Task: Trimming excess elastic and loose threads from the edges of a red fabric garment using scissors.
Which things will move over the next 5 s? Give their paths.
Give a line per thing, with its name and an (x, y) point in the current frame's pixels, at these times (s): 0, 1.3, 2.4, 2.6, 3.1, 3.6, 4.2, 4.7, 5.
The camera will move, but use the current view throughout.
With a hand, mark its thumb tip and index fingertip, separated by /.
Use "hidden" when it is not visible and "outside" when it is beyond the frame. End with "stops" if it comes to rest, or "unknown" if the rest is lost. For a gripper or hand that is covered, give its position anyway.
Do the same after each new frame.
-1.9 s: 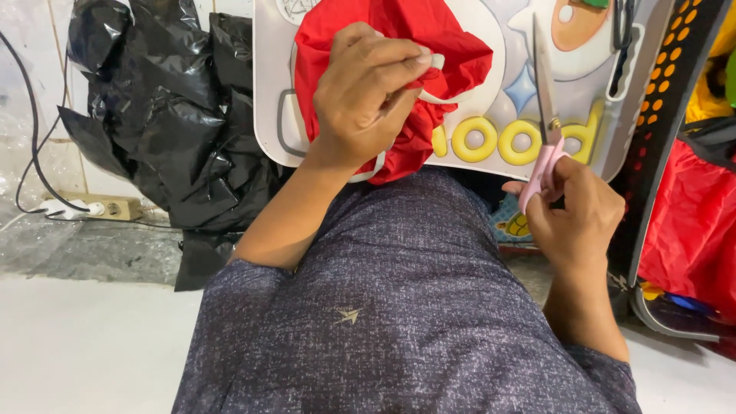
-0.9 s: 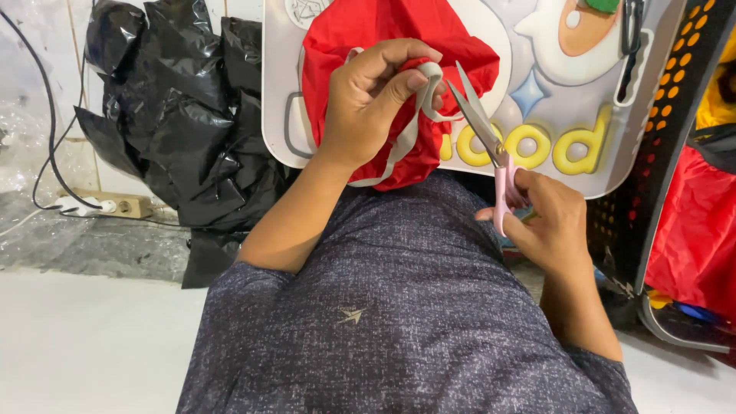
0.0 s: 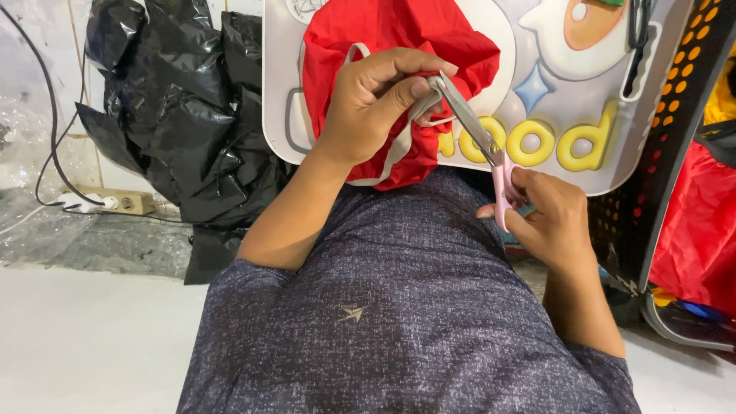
pink-handled scissors: (495, 152) (518, 151) (504, 155) (504, 154) (504, 153) (504, 153) (500, 149) (488, 150) (486, 148)
left hand: (430, 90)/(448, 69) (425, 89)/(440, 67) (427, 100)/(435, 87) (426, 99)/(437, 86) (425, 96)/(437, 83) (421, 97)/(435, 85) (418, 86)/(432, 77) (420, 87)/(438, 81) (418, 87)/(439, 82)
right hand: (488, 210)/(510, 185) (493, 209)/(528, 187) (500, 210)/(522, 182) (502, 208)/(521, 182) (502, 208)/(522, 179) (511, 199)/(523, 179) (476, 197)/(512, 179) (476, 180)/(506, 181) (474, 191)/(502, 180)

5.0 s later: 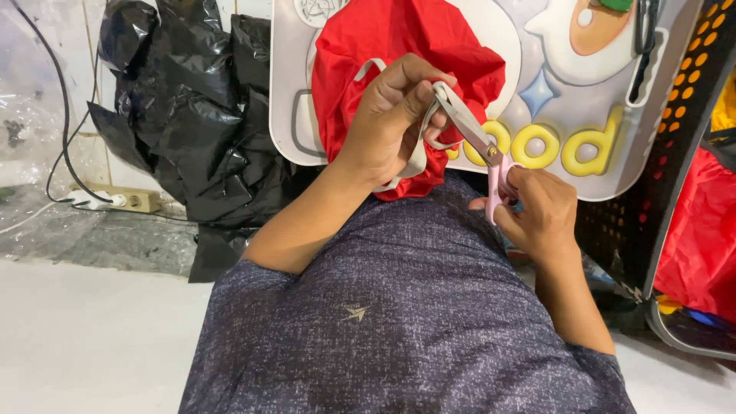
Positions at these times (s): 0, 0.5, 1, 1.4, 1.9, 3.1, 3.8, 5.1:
pink-handled scissors: (491, 152) (508, 144) (521, 143) (550, 66) (549, 58) (509, 160) (497, 156) (531, 145)
red garment with white elastic: (404, 74) (403, 69) (407, 74) (420, 78) (421, 83) (421, 72) stops
left hand: (426, 90)/(446, 86) (425, 88)/(442, 81) (439, 95)/(442, 83) (461, 109)/(456, 113) (466, 118)/(468, 114) (453, 111)/(465, 91) (447, 112)/(465, 96) (458, 124)/(462, 111)
right hand: (479, 195)/(507, 184) (488, 183)/(517, 181) (482, 185)/(513, 169) (468, 129)/(513, 105) (491, 116)/(518, 82) (483, 218)/(515, 192) (479, 211)/(512, 183) (489, 197)/(519, 178)

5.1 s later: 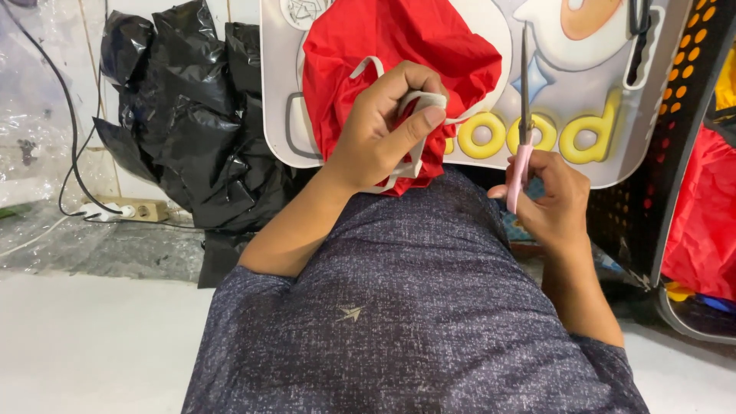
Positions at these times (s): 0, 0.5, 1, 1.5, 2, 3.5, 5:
pink-handled scissors: (526, 132) (517, 144) (500, 152) (499, 152) (510, 148) (587, 88) (506, 142)
left hand: (440, 116)/(443, 103) (424, 106)/(429, 98) (433, 110)/(429, 103) (432, 114)/(429, 103) (431, 120)/(428, 107) (422, 107)/(410, 106) (432, 95)/(429, 78)
right hand: (486, 188)/(515, 167) (489, 203)/(520, 179) (485, 190)/(518, 180) (488, 173)/(521, 180) (500, 172)/(538, 177) (497, 150)/(546, 123) (471, 204)/(503, 173)

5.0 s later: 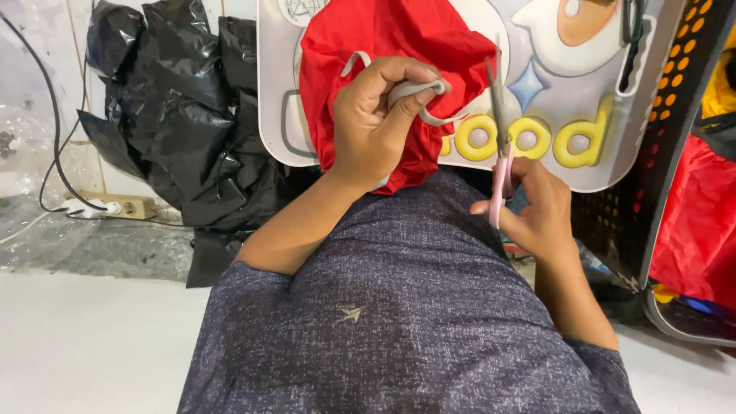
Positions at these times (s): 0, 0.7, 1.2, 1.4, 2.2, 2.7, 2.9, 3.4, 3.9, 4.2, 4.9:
pink-handled scissors: (504, 144) (483, 152) (481, 153) (479, 154) (486, 162) (556, 87) (551, 63) (533, 49) (526, 55) (502, 55) (503, 144)
red garment with white elastic: (393, 69) (393, 74) (392, 73) (392, 73) (396, 75) (400, 75) (400, 75) (397, 80) (397, 84) (395, 84) (397, 70)
left hand: (433, 96)/(431, 79) (435, 94)/(433, 83) (432, 96)/(427, 84) (432, 97)/(425, 84) (428, 92)/(418, 79) (431, 101)/(433, 75) (446, 114)/(441, 96) (443, 120)/(436, 103) (452, 121)/(457, 113) (442, 106)/(447, 104) (426, 96)/(429, 91)
right hand: (468, 206)/(500, 175) (466, 206)/(497, 182) (469, 211)/(494, 182) (469, 211)/(493, 184) (468, 233)/(486, 199) (483, 164)/(517, 133) (457, 140)/(510, 105) (478, 119)/(503, 83) (483, 108)/(494, 77) (462, 115)/(484, 86) (489, 185)/(521, 175)

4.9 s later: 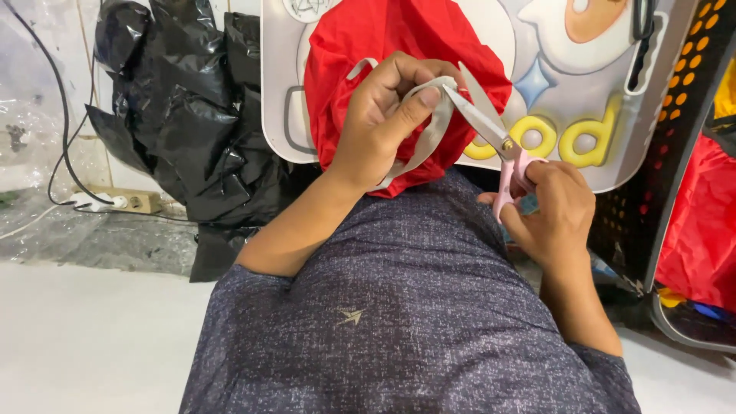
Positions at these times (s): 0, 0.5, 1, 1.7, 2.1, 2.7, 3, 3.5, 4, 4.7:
pink-handled scissors: (507, 146) (514, 146) (516, 143) (509, 144) (503, 144) (498, 145) (497, 142) (496, 140) (523, 135) (504, 147)
left hand: (431, 98)/(434, 93) (425, 95)/(441, 77) (428, 99)/(443, 74) (433, 102)/(444, 77) (436, 103)/(445, 76) (437, 105)/(446, 78) (436, 108)/(447, 82) (437, 108)/(448, 85) (440, 113)/(434, 78) (434, 118)/(441, 101)
right hand: (492, 188)/(524, 178) (507, 180)/(535, 176) (510, 166)/(538, 173) (508, 164)/(529, 177) (498, 159)/(523, 186) (489, 167)/(516, 177) (488, 165)/(515, 179) (494, 156)/(515, 186) (480, 188)/(526, 173) (493, 187)/(527, 179)

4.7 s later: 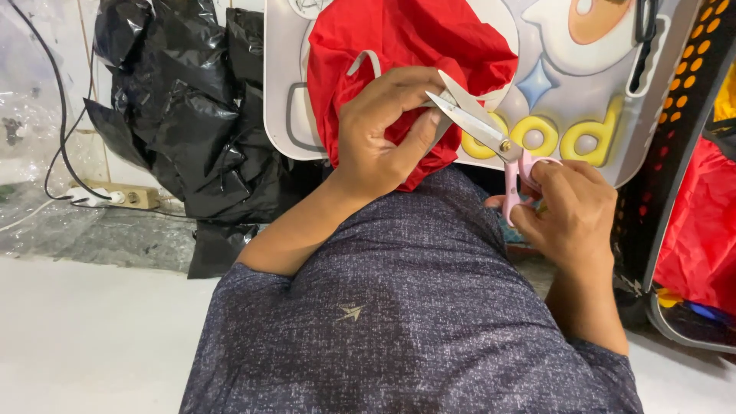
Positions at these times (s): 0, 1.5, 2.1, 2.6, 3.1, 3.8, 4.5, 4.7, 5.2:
pink-handled scissors: (507, 148) (513, 151) (510, 152) (510, 150) (507, 153) (528, 146) (505, 154) stops
right hand: (496, 187)/(530, 180) (516, 181)/(539, 183) (496, 185)/(538, 184) (496, 181)/(533, 179) (491, 183)/(534, 188) (503, 182)/(541, 183) (489, 184)/(529, 185) stops

